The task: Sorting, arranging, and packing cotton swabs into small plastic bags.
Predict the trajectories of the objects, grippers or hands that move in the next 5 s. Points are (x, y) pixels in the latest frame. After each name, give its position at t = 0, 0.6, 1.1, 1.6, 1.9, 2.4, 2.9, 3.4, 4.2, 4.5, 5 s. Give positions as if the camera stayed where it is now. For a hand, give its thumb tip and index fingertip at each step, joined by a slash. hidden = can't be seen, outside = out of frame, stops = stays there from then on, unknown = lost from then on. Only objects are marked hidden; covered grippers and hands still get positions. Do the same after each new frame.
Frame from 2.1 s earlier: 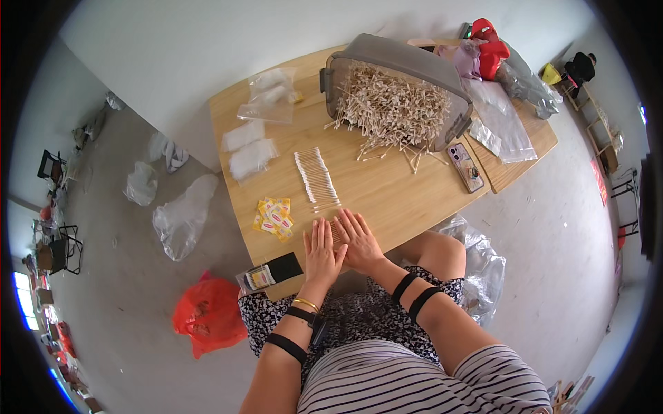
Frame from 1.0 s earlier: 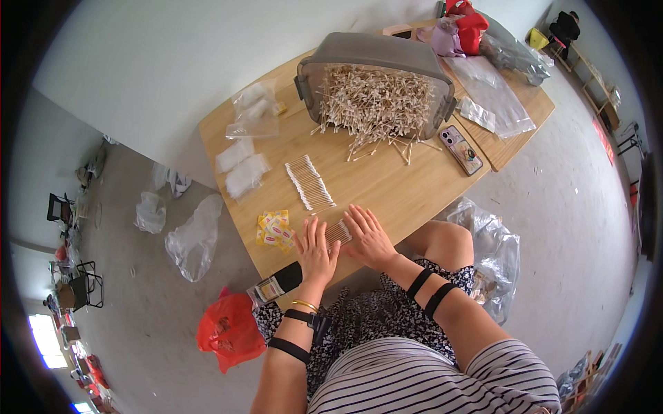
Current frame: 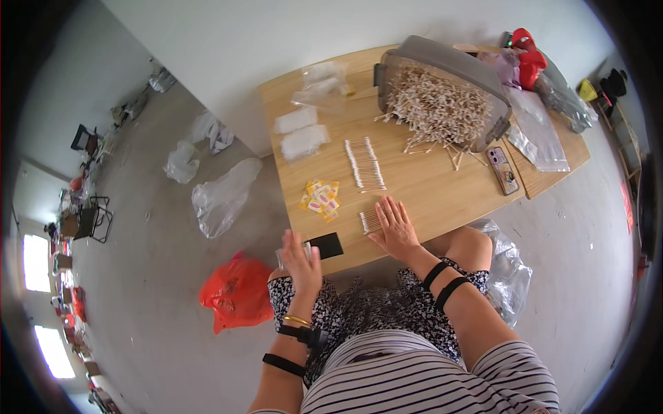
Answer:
first bunch of cotton swabs: (371, 221) (328, 246) (317, 250) hidden hidden hidden hidden hidden hidden hidden hidden
left hand: (319, 249)/(299, 232) (286, 242)/(296, 257) (287, 242)/(299, 250) (290, 243)/(297, 249) (280, 246)/(284, 250) (289, 288)/(266, 274) (273, 276)/(271, 278) (284, 294)/(274, 277) (242, 336)/(244, 337) (266, 343)/(269, 346) (280, 339)/(280, 342)
right hand: (370, 235)/(378, 203) (334, 256)/(333, 228) (309, 268)/(316, 234) (311, 268)/(318, 234) (331, 257)/(334, 226) (444, 249)/(453, 226) (426, 246)/(437, 221) (428, 247)/(440, 222) (474, 323)/(472, 325) (478, 307)/(475, 308) (475, 289)/(472, 290)

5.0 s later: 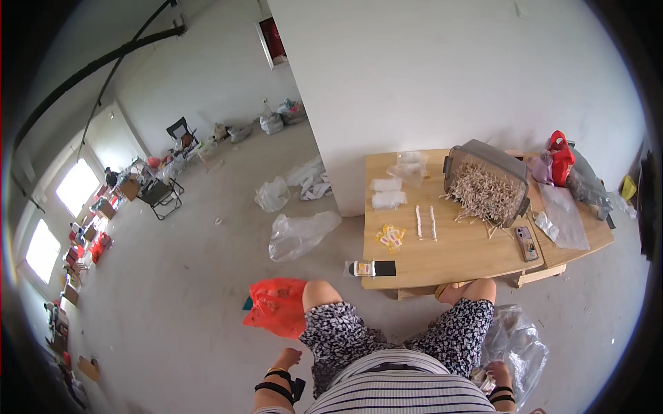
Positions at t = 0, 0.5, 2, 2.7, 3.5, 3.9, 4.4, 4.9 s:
right hand: (491, 364)/(488, 366) (489, 364)/(486, 367) (477, 372)/(472, 374) (479, 372)/(472, 377) (482, 365)/(474, 371) (474, 373)/(469, 381) (471, 357)/(471, 363) (473, 362)/(471, 368)

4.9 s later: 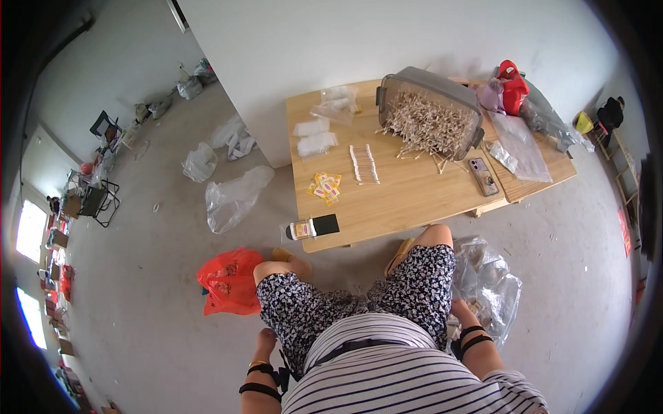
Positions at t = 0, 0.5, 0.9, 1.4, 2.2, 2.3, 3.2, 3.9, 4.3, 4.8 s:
left hand: (273, 332)/(275, 333) (281, 328)/(281, 330) (281, 328)/(282, 329) (282, 325)/(283, 326) (268, 338)/(267, 339) (273, 343)/(269, 342) (247, 308)/(251, 312) (323, 243)/(327, 242) (309, 242)/(313, 244) (321, 239)/(324, 242)
right hand: (445, 300)/(445, 305) (448, 296)/(446, 305) (446, 299)/(445, 304) (449, 297)/(444, 301) (441, 300)/(441, 307) (448, 302)/(449, 306) (474, 261)/(474, 263) (369, 190)/(367, 183) (371, 181)/(366, 176) (370, 176)/(368, 172)

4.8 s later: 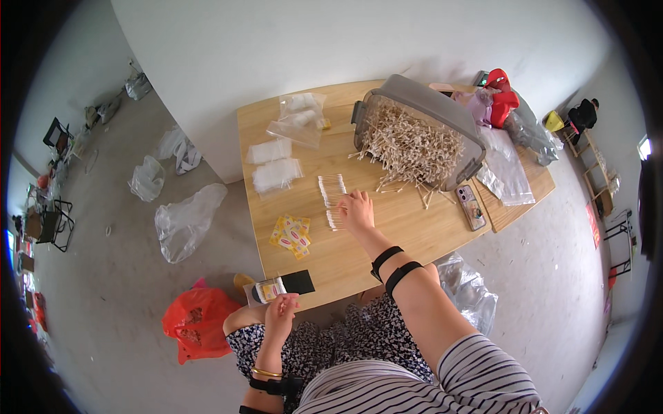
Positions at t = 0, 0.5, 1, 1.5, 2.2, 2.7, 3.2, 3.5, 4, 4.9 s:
second bunch of cotton swabs: (336, 215) (336, 217) (338, 237) (346, 237) (349, 244) (337, 246) (346, 249) (344, 248) (336, 253) (307, 276)
left hand: (293, 297)/(297, 296) (293, 300)/(296, 299) (322, 289)/(320, 282) (350, 256)/(340, 227) (351, 270)/(338, 239) (342, 261)/(322, 232) (344, 264)/(332, 241) (343, 247)/(329, 232) (338, 267)/(316, 242) (253, 288)/(235, 280)
right hand: (343, 209)/(341, 205) (341, 207)/(340, 208) (342, 227)/(341, 229) (375, 247)/(373, 235) (369, 256)/(367, 241) (340, 253)/(333, 237) (364, 249)/(357, 237) (360, 251)/(356, 239) (338, 271)/(348, 239) (307, 293)/(314, 260)

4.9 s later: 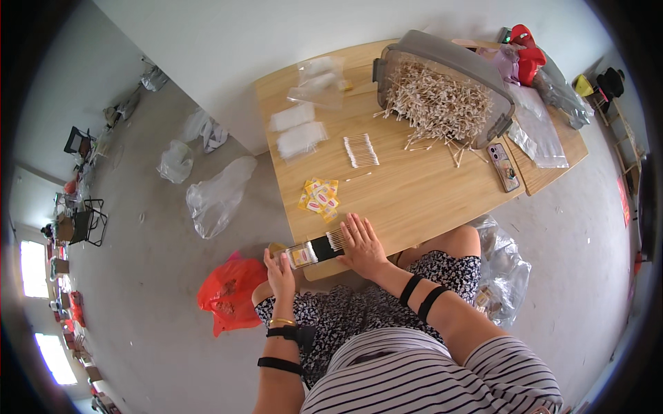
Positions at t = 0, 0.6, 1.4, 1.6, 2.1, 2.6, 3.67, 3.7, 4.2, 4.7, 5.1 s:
second bunch of cotton swabs: (337, 239) (325, 247) hidden hidden hidden hidden hidden hidden hidden hidden hidden
third bunch of cotton swabs: (362, 153) (362, 153) (362, 153) (362, 153) (362, 153) (361, 154) (365, 196) (366, 196) (375, 205) (374, 207) (373, 211)
left hand: (284, 255)/(266, 247) (287, 243)/(296, 249) (286, 244)/(293, 246) (281, 248)/(289, 251) (285, 247)/(286, 246) (322, 240)/(323, 240) (347, 244)/(342, 232) (353, 243)/(347, 229) (381, 226)/(363, 198) stops
right hand: (338, 257)/(345, 222) (325, 263)/(330, 229) (317, 266)/(322, 229) (311, 265)/(314, 233) (364, 176)/(363, 175) (369, 151)/(366, 152) (370, 184)/(369, 186) (371, 187)/(369, 188) (380, 188)/(371, 183) (382, 195)/(369, 186) (383, 208)/(383, 183)

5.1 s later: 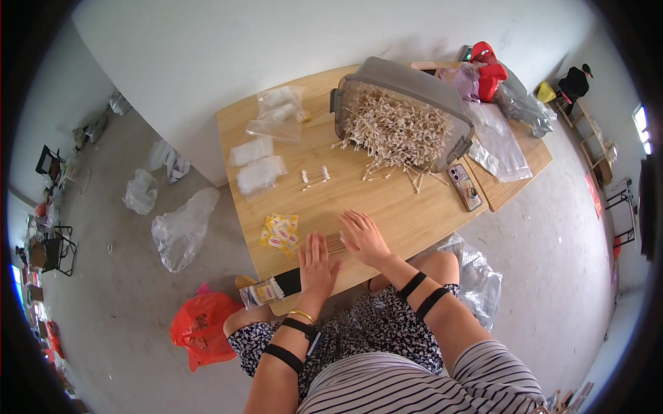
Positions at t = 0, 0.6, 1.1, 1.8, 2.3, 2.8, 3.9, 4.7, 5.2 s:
third bunch of cotton swabs: (334, 243) (329, 244) (329, 243) (330, 244) (331, 245) (329, 245) (284, 283) hidden hidden
left hand: (340, 260)/(320, 235) (339, 259)/(315, 235) (324, 278)/(301, 254) (335, 263)/(318, 238) unknown
right hand: (344, 239)/(342, 215) (329, 259)/(335, 227) (327, 258)/(334, 224) (332, 260)/(339, 225) (328, 260)/(336, 227) (326, 261)/(335, 227) (287, 295)/(294, 262) (286, 302)/(281, 271) (296, 297)/(290, 272)

